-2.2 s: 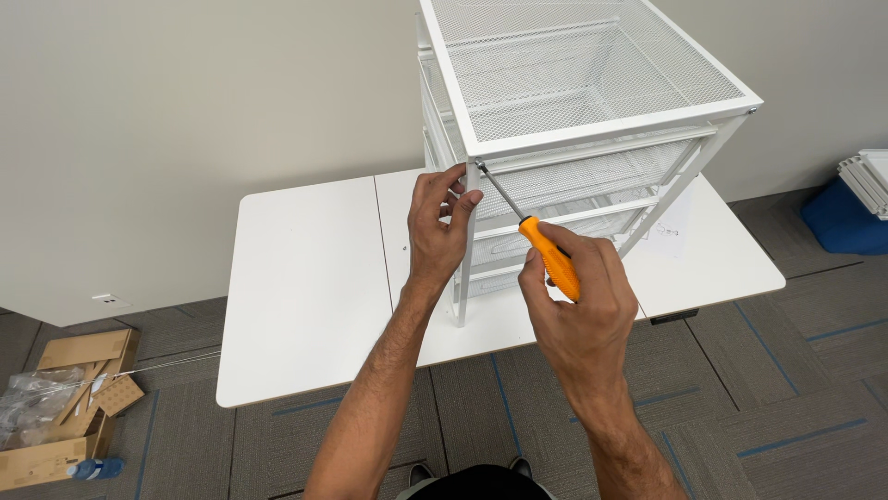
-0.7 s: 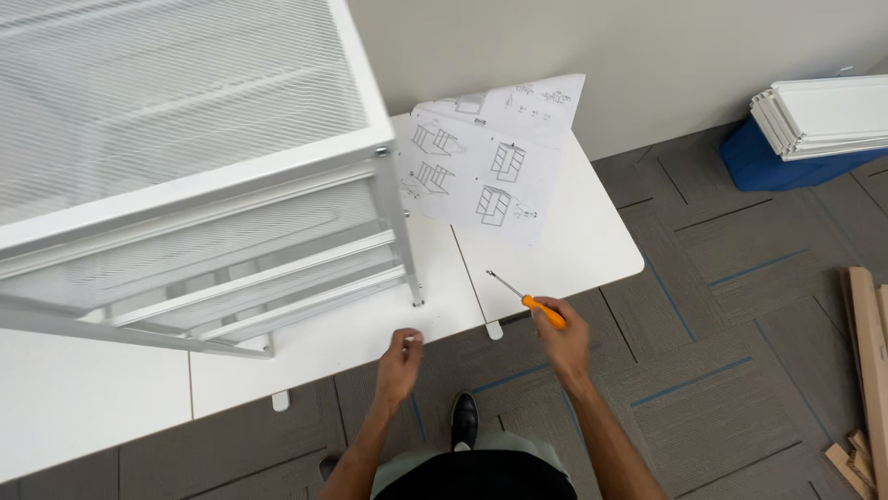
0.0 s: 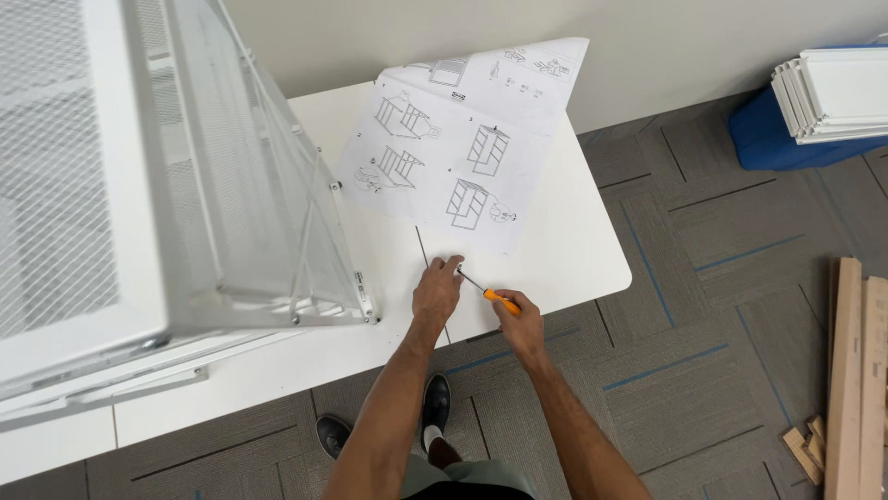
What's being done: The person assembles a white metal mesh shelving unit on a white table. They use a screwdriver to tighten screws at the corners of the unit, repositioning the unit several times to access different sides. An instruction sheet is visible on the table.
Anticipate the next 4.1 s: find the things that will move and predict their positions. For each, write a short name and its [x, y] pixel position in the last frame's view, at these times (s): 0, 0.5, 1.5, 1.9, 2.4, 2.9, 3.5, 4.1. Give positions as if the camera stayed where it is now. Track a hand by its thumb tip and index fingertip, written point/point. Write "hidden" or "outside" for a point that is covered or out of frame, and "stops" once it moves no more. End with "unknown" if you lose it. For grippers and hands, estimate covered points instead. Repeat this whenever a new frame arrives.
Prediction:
orange-handled screwdriver: [493, 296] [499, 292] [520, 300] [493, 306] [437, 330] [391, 425] outside outside
small metal screw: [155, 342] [155, 342] [155, 342] [155, 342] [155, 342] [155, 342] [155, 342] [114, 369]
left hand: [459, 276]/[460, 260] [462, 273]/[466, 264] [465, 268]/[470, 258] [445, 309]/[450, 292] [342, 360]/[346, 342] [171, 413]/[150, 336] [12, 305]/[111, 231] outside/[166, 310]
right hand: [493, 302]/[495, 295] [501, 300]/[501, 294] [524, 306]/[521, 302] [499, 313]/[496, 310] [437, 348]/[444, 329] [386, 474]/[422, 418] outside outside

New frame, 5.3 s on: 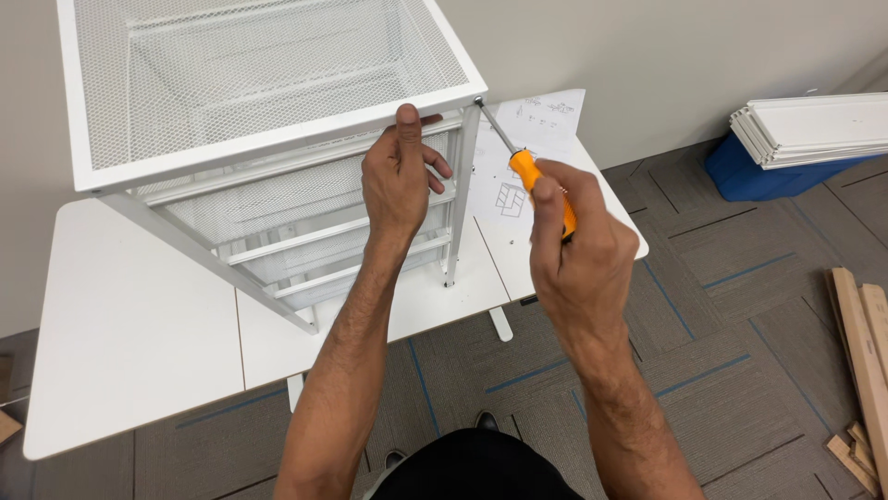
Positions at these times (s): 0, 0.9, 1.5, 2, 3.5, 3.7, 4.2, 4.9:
orange-handled screwdriver: [524, 165] [535, 162] [536, 159] [543, 159] [541, 158] [539, 159] stops
right hand: [546, 186]/[542, 168] [566, 184]/[554, 163] [575, 180]/[560, 163] [554, 197]/[573, 167] [560, 190]/[582, 148] [545, 196]/[569, 164] [558, 189]/[584, 147] [558, 193]/[553, 163]

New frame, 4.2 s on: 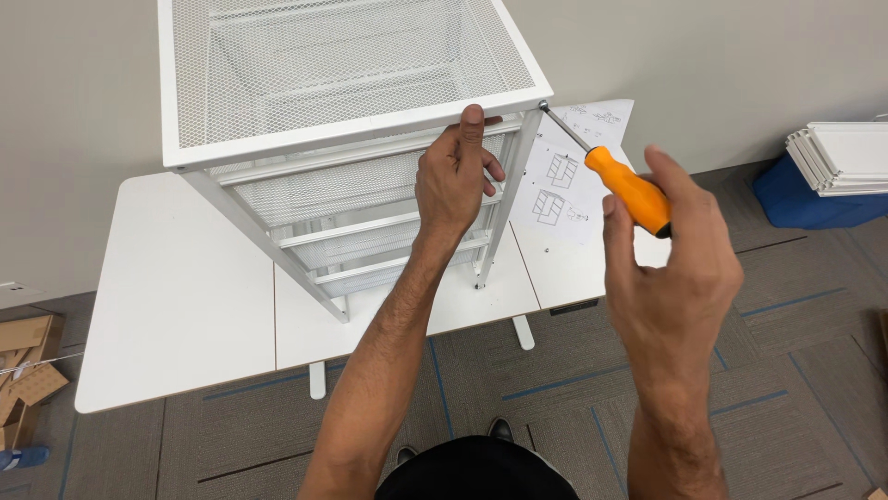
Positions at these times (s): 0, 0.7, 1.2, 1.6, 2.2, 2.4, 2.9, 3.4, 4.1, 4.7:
right hand: [619, 196]/[652, 155] [619, 201]/[617, 170] [609, 217]/[602, 192] [605, 208]/[643, 167] [619, 201]/[628, 162] [614, 206]/[643, 165] [608, 209]/[593, 195] [607, 217]/[604, 189] [613, 218]/[613, 177] [596, 205]/[618, 174]

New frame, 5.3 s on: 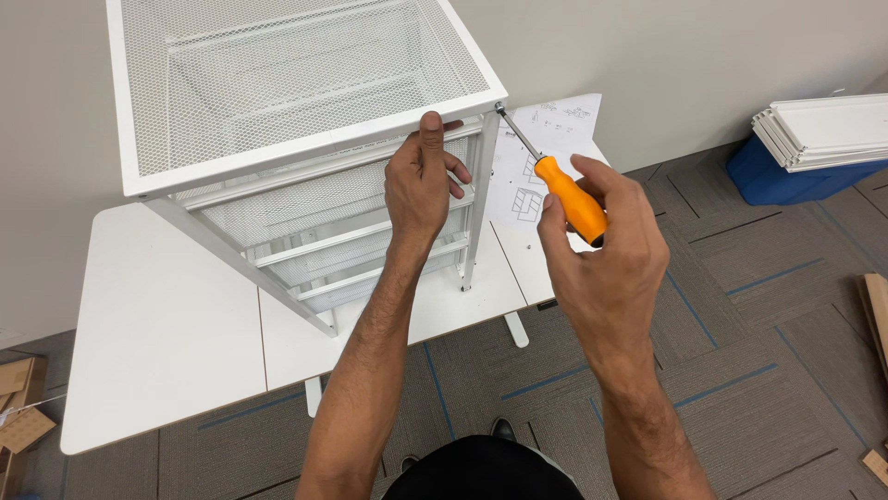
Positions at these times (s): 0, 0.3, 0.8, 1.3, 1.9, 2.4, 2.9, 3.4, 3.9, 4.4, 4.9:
orange-handled screwdriver: [548, 169] [546, 171] [556, 167] [554, 168] [548, 172] [548, 173] [552, 170] [557, 173] [562, 174] [580, 202] [569, 251]
small metal screw: [499, 108] [499, 109] [501, 108] [501, 109] [502, 109] [501, 109] [501, 110] [504, 112] [513, 122] [532, 162] [534, 240]
left hand: [430, 117]/[464, 136] [430, 117]/[464, 136] [432, 117]/[462, 145] [430, 119]/[465, 138] [432, 117]/[462, 145] [432, 118]/[463, 142] [432, 118]/[463, 143] [433, 118]/[461, 160] [432, 118]/[464, 139] [437, 124]/[459, 135] [509, 263]/[505, 252]
right hand: [554, 195]/[578, 162] [571, 186]/[559, 180] [569, 197]/[570, 168] [551, 194]/[578, 171] [544, 197]/[564, 175] [552, 198]/[566, 173] [568, 204]/[560, 174] [571, 192]/[571, 177] [577, 190]/[575, 176] [592, 212]/[593, 196] [573, 256]/[571, 253]

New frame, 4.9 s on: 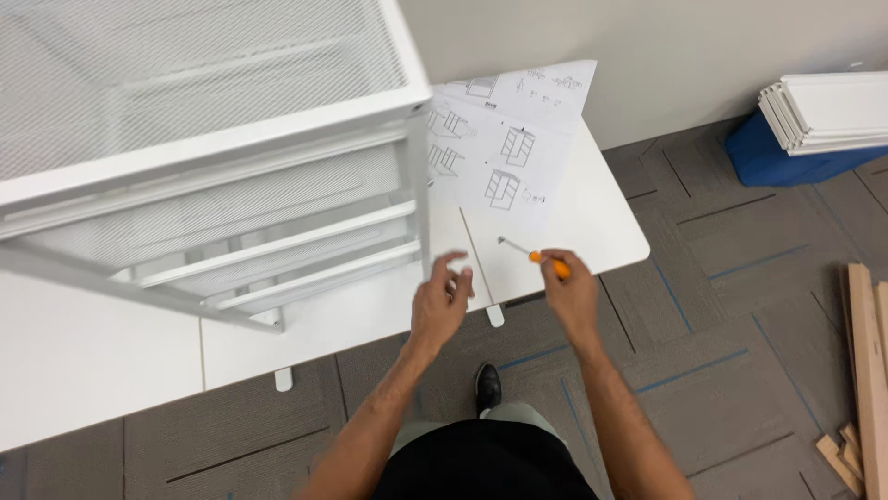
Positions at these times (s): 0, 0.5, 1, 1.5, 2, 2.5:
orange-handled screwdriver: [538, 257] [533, 259] [540, 252] [528, 275] [478, 289] [475, 246]
left hand: [467, 273]/[465, 257] [496, 265]/[486, 256] [491, 253]/[485, 253] [481, 278]/[474, 273] [342, 353]/[339, 340] [239, 323]/[205, 302]
right hand: [541, 263]/[541, 258] [539, 257]/[538, 256] [550, 249]/[545, 252] [544, 266]/[533, 281] [473, 300]/[473, 297] [447, 250]/[452, 236]

